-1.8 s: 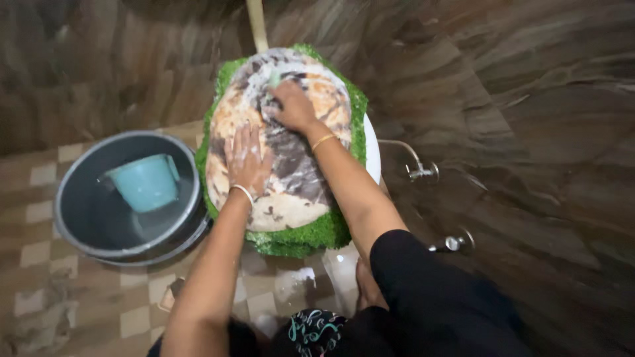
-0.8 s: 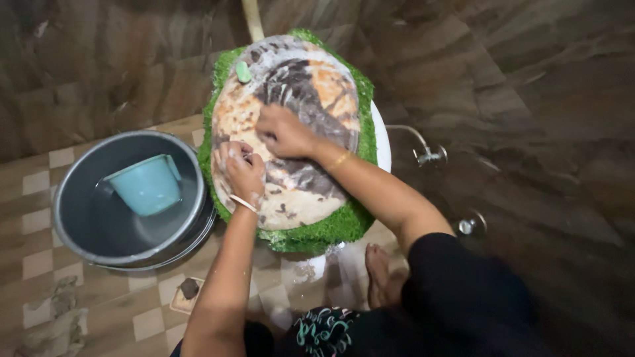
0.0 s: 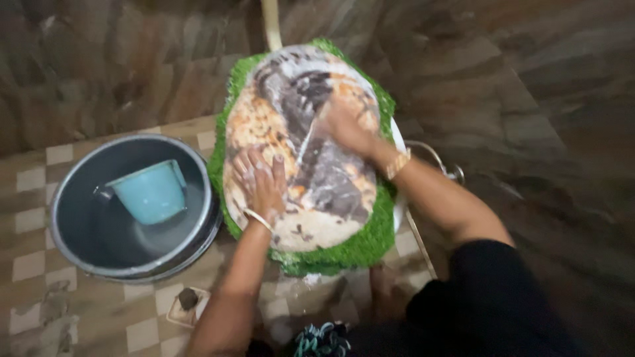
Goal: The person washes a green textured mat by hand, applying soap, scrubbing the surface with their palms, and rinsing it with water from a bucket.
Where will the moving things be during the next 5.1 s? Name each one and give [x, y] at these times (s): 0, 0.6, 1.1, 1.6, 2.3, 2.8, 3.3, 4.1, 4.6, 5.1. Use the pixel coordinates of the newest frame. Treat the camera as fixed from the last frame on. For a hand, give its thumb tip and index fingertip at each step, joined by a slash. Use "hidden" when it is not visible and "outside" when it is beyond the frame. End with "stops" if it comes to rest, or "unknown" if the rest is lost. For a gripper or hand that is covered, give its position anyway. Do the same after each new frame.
small light green soap bar: [353, 124] [446, 155] [434, 164] [425, 171] [434, 170] stops
left hand: [279, 159]/[255, 146] [361, 186]/[347, 147] [375, 186]/[364, 146] [376, 182]/[367, 144] [322, 191]/[304, 154] [312, 176]/[295, 147] [268, 157]/[245, 132] [259, 164]/[237, 132] [261, 170]/[238, 136] [309, 158]/[277, 136]
right hand: [318, 138]/[323, 135] [439, 159]/[443, 147] [447, 176]/[448, 164] [432, 190]/[430, 168] [342, 177]/[343, 146] [334, 141]/[335, 127] [322, 126]/[327, 106] [285, 177]/[269, 159] [265, 180]/[252, 166] [252, 98]/[250, 78]

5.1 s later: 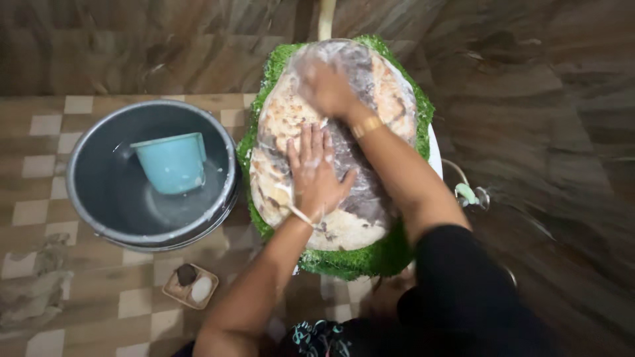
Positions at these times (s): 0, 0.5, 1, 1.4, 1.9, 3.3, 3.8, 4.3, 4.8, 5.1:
oval brown and cream patterned mat: [333, 145] [333, 145] [333, 145] [322, 148] [353, 141] stops
green artificial grass mat: [335, 155] [335, 155] [335, 155] [329, 158] [358, 153] [349, 154] stops
left hand: [354, 163]/[324, 132] [332, 185]/[332, 161] [283, 185]/[279, 165] [268, 150]/[245, 150] [312, 160]/[287, 144] [299, 165]/[287, 155] [296, 164]/[290, 163] [298, 168]/[287, 160] [299, 170]/[285, 167] [303, 161]/[284, 156]
right hand: [303, 87]/[303, 65] [347, 187]/[344, 170] [349, 235]/[348, 195] [381, 191]/[417, 167] [430, 167]/[431, 148] [356, 131]/[359, 105] [382, 129]/[383, 102] [381, 147]/[379, 120] [333, 191]/[322, 156] [322, 109]/[320, 81]

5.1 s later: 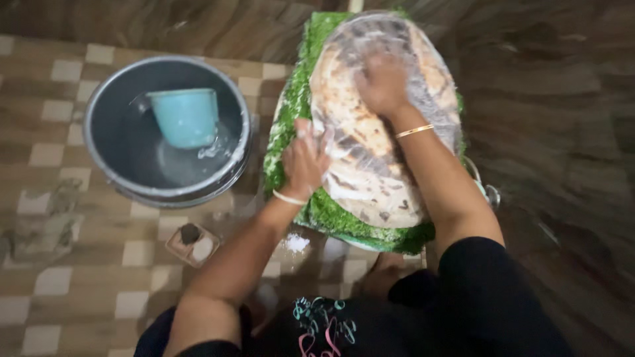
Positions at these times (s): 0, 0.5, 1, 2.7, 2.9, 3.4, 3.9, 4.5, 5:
light blue plastic mug: [186, 117] [184, 119] [170, 141] hidden [342, 5] [164, 144] [194, 70] [373, 9] [427, 24]
left hand: [326, 133]/[307, 127] [166, 89]/[138, 100] [205, 139]/[206, 139] unknown
right hand: [351, 85]/[354, 56] [351, 120]/[349, 88] [323, 180]/[308, 152] [345, 91]/[361, 67] [318, 108]/[324, 78] [327, 104]/[330, 77] [323, 81]/[319, 72] [355, 45]/[353, 34] [403, 24]/[407, 13]

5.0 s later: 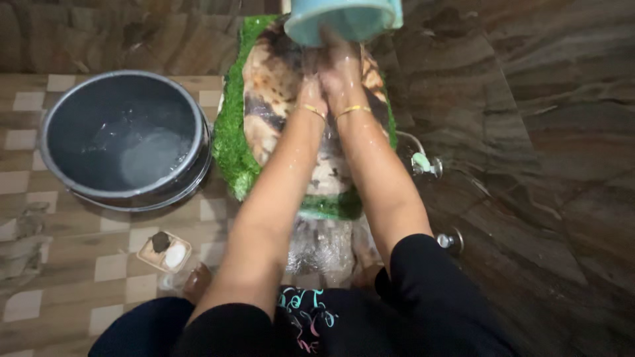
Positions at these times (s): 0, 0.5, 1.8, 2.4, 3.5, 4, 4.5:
oval brown and cream patterned mat: [316, 109] [316, 109] [225, 94] [16, 148] [53, 232] stops
light blue plastic mug: [339, 18] [257, 49] hidden [135, 130] [151, 152] hidden hidden
left hand: [328, 61]/[331, 58] [206, 34]/[191, 25] [144, 52]/[148, 43] [14, 81]/[11, 86] [124, 142]/[116, 138] unknown
right hand: [324, 22]/[326, 14] [301, 81]/[298, 61] unknown

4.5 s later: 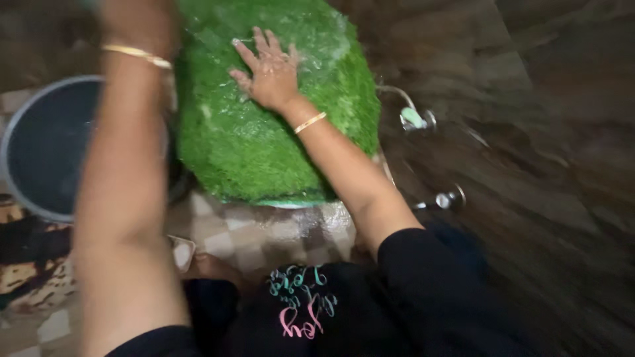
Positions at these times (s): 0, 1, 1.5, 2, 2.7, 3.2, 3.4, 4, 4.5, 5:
small light green soap bar: [413, 118] [418, 116] hidden hidden hidden [322, 119] hidden hidden hidden hidden
left hand: [185, 8]/outside [307, 94]/[284, 52] [302, 94]/[277, 57] [305, 95]/[282, 59] [283, 79]/[278, 59] [276, 75]/[272, 57] [275, 77]/[272, 58] [242, 76]/[220, 46] [237, 75]/[220, 48] [227, 79]/[203, 58]
right hand: [233, 76]/[237, 42] [403, 119]/[411, 114] [411, 114]/[413, 111] [364, 125]/[368, 125] [352, 91]/[351, 90] [288, 57]/[294, 56] [307, 154]/[307, 144] [267, 105]/[270, 103] [277, 50]/[285, 45] [252, 55]/[254, 46]

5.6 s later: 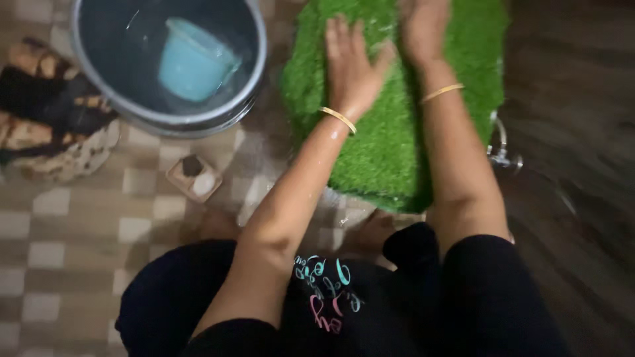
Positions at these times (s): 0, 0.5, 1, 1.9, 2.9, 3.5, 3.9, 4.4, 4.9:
small light green soap bar: hidden hidden hidden hidden hidden hidden [380, 28] outside [385, 8]
light blue plastic mug: [196, 61] [196, 61] [196, 61] [196, 61] [196, 61] [196, 61] [196, 61] [179, 67] [186, 83]
dark scrubber pad: [190, 166] [190, 166] [177, 141] [143, 78] [367, 94] [398, 20] [375, 56] [352, 20] [372, 40]
left hand: [389, 47]/[355, 19] [210, 146]/[210, 144] [171, 158]/[170, 165] [174, 93]/[170, 72] [371, 132]/[342, 35] [356, 77]/[344, 27] [354, 73]/[352, 19] [172, 33]/[129, 33] [157, 67]/[152, 66]

